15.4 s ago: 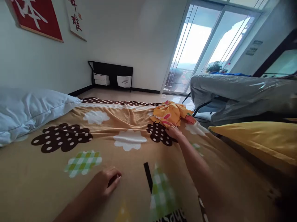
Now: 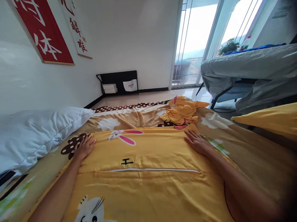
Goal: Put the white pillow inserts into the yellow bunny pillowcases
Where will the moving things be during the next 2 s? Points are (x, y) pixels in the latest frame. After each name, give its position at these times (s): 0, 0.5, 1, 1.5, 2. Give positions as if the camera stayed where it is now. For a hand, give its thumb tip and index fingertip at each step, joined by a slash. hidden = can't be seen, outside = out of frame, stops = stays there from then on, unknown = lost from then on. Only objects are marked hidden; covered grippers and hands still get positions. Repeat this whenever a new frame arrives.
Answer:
left hand: (96, 140)/(94, 137) (129, 154)/(131, 144) (110, 144)/(111, 138) (132, 164)/(139, 153) (136, 170)/(143, 163)
right hand: (186, 138)/(185, 132) (155, 146)/(153, 139) (161, 140)/(161, 133) (170, 159)/(166, 150) (143, 198)/(134, 180)

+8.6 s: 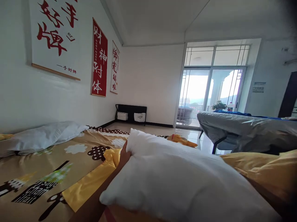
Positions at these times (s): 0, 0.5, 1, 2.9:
white pillow insert: hidden (200, 192) (200, 190) (205, 202)

